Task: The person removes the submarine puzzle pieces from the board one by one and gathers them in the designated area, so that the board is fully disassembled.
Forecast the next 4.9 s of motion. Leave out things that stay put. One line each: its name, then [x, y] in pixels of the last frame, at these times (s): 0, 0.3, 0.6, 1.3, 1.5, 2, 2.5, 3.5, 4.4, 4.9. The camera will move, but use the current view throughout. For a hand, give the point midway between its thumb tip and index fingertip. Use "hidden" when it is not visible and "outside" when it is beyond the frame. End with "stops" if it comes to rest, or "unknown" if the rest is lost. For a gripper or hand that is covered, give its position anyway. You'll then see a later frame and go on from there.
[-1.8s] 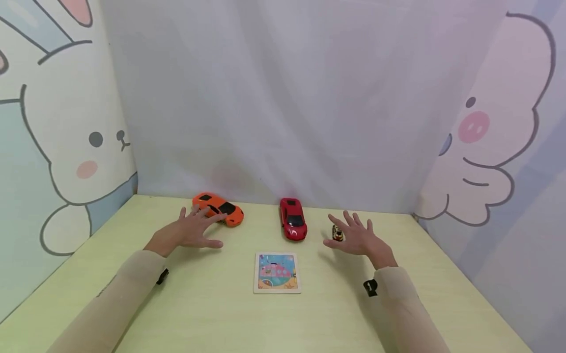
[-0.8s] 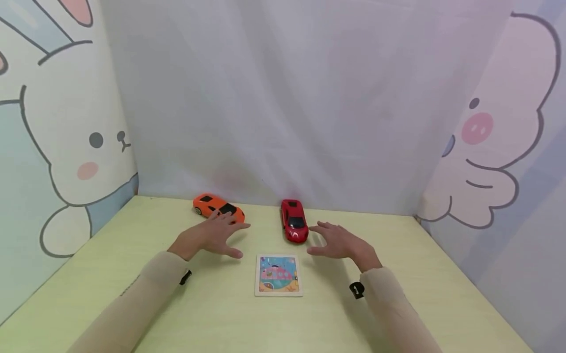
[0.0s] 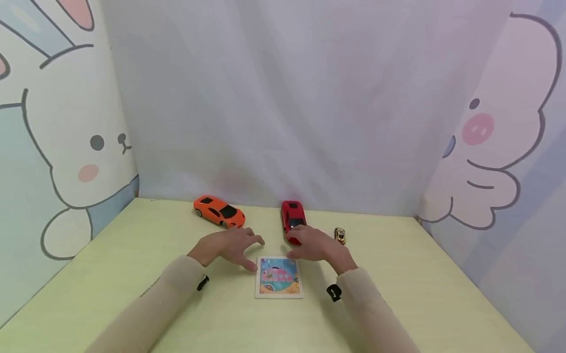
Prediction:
right hand: [286, 251] [279, 256] [271, 266] [266, 271] [267, 272] [265, 271] [264, 271] [266, 269] [263, 262] [271, 257]

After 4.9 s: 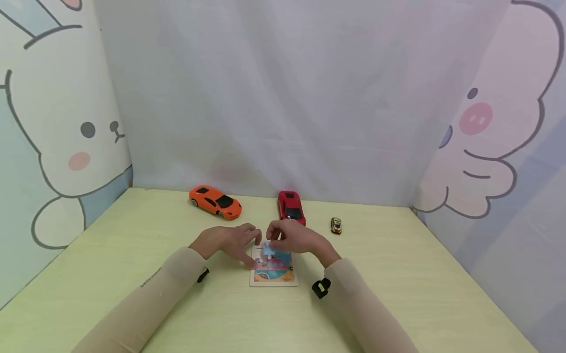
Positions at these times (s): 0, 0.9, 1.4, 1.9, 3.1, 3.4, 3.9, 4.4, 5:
blue corner puzzle piece with purple marking: [268, 250] [297, 246] [303, 249] [305, 251] stops
right hand: [268, 246] [298, 243] [304, 247] [307, 249] [307, 250] [301, 249] [287, 251] [277, 254] [274, 255]

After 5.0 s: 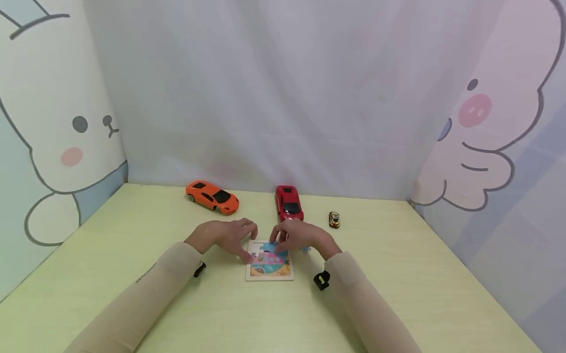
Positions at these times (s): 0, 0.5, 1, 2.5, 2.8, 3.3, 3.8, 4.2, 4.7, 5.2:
blue edge puzzle piece: [269, 247] [269, 247] [270, 246] [275, 245] [284, 247] [282, 248] [282, 249] [281, 249] [283, 250] [295, 246]
right hand: [272, 250] [271, 252] [272, 251] [279, 245] [287, 245] [288, 251] [285, 252] [283, 252] [284, 256] [299, 247]

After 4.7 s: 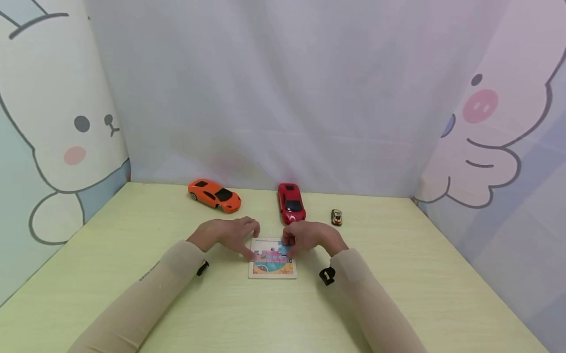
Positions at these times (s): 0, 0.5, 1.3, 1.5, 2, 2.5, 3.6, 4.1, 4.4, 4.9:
blue edge puzzle piece: [285, 248] [297, 244] [323, 243] stops
right hand: [286, 254] [301, 245] [325, 242] [326, 241] [326, 242] [325, 241] [289, 244] [280, 249] stops

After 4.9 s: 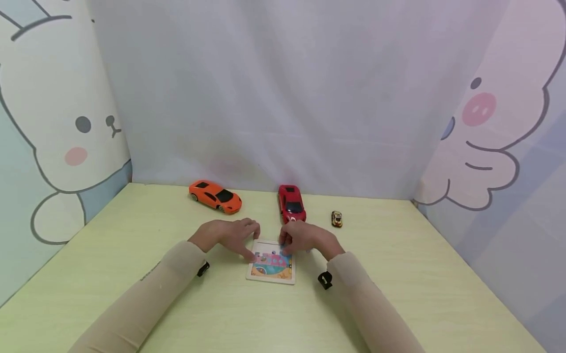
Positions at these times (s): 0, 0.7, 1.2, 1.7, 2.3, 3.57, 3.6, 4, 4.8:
light blue corner puzzle piece: [286, 249] [286, 249] [285, 248] [284, 246] [282, 247] [311, 240] [313, 240] [328, 239] [343, 243]
right hand: [281, 253] [281, 253] [282, 252] [281, 250] [281, 254] [310, 240] [312, 240] [325, 237] [343, 241]

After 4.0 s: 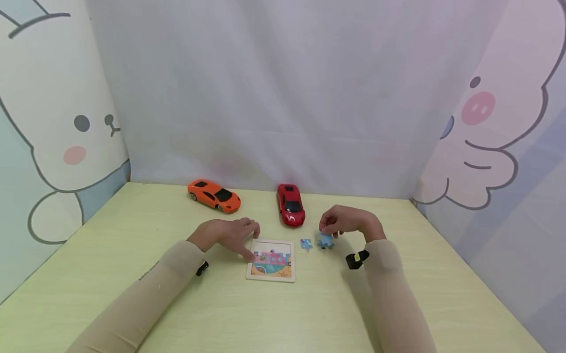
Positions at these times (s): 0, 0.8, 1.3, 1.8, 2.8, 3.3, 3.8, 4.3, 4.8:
light blue corner puzzle piece: [326, 238] [342, 242] [344, 245] stops
right hand: [324, 236] [342, 240] [345, 243] [342, 241] [315, 232] [298, 240] [281, 246] [265, 256] [261, 262]

